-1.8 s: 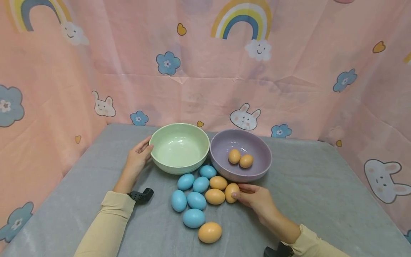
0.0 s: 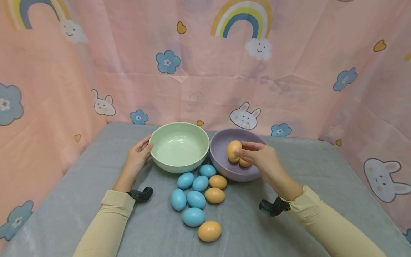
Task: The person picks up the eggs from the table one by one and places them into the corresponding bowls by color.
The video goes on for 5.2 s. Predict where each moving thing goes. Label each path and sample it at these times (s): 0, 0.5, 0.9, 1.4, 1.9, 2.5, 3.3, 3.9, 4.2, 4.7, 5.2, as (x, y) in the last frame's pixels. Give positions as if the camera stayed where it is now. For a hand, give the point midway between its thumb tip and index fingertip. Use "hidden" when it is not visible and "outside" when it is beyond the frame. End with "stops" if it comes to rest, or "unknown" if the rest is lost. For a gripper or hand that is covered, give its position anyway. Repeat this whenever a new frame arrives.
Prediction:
orange egg: (234, 151) (230, 146) (226, 145) (230, 142) (232, 146) (230, 150) stops
right hand: (242, 145) (239, 142) (234, 141) (238, 138) (240, 143) (237, 147) (239, 148) (236, 168) (233, 180) (227, 197) (223, 212)

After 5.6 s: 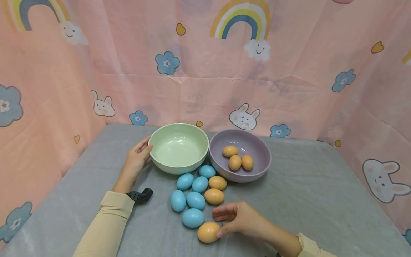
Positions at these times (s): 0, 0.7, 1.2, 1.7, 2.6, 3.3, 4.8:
orange egg: (209, 232) (209, 232) (211, 228) (218, 207) (229, 167) (241, 147) (242, 145)
right hand: (219, 221) (216, 226) (218, 224) (226, 201) (238, 163) (248, 144) (250, 143)

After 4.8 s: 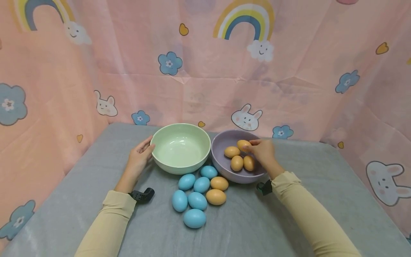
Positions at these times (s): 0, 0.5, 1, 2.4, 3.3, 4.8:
right hand: (252, 144) (250, 148) (249, 149) (233, 177) (230, 194) (224, 196)

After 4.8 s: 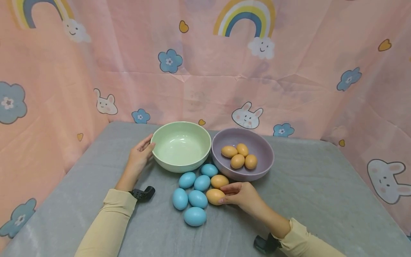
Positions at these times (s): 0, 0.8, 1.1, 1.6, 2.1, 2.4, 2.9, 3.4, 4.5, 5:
orange egg: (216, 196) (218, 195) (219, 189) (225, 174) (230, 163) (232, 157) (229, 153) (228, 152) (227, 154) (228, 156)
right hand: (225, 195) (226, 192) (228, 186) (234, 171) (240, 160) (241, 155) (238, 151) (237, 150) (235, 151) (236, 153)

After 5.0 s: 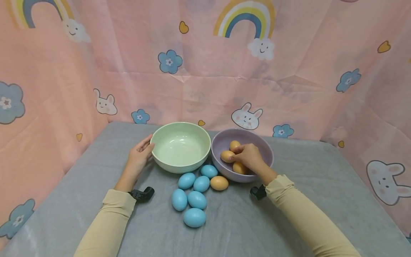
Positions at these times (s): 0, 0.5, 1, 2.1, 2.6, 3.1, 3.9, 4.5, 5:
right hand: (235, 154) (239, 150) (240, 158) (235, 185) (234, 189) (233, 187) (233, 186) (228, 187) (226, 187)

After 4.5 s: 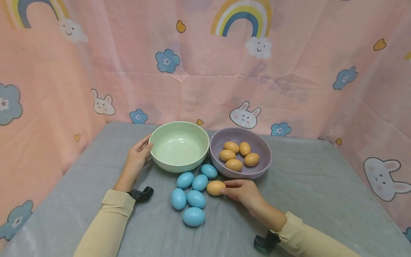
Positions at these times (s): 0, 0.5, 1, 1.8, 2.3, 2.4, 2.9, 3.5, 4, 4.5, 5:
orange egg: (216, 188) (216, 189) (218, 188) (234, 164) (243, 153) (244, 151) (244, 149) (242, 152) (240, 155) (240, 159) (240, 159)
right hand: (227, 186) (225, 186) (228, 184) (244, 161) (252, 149) (253, 148) (253, 147) (250, 150) (248, 152) (245, 151) (223, 178)

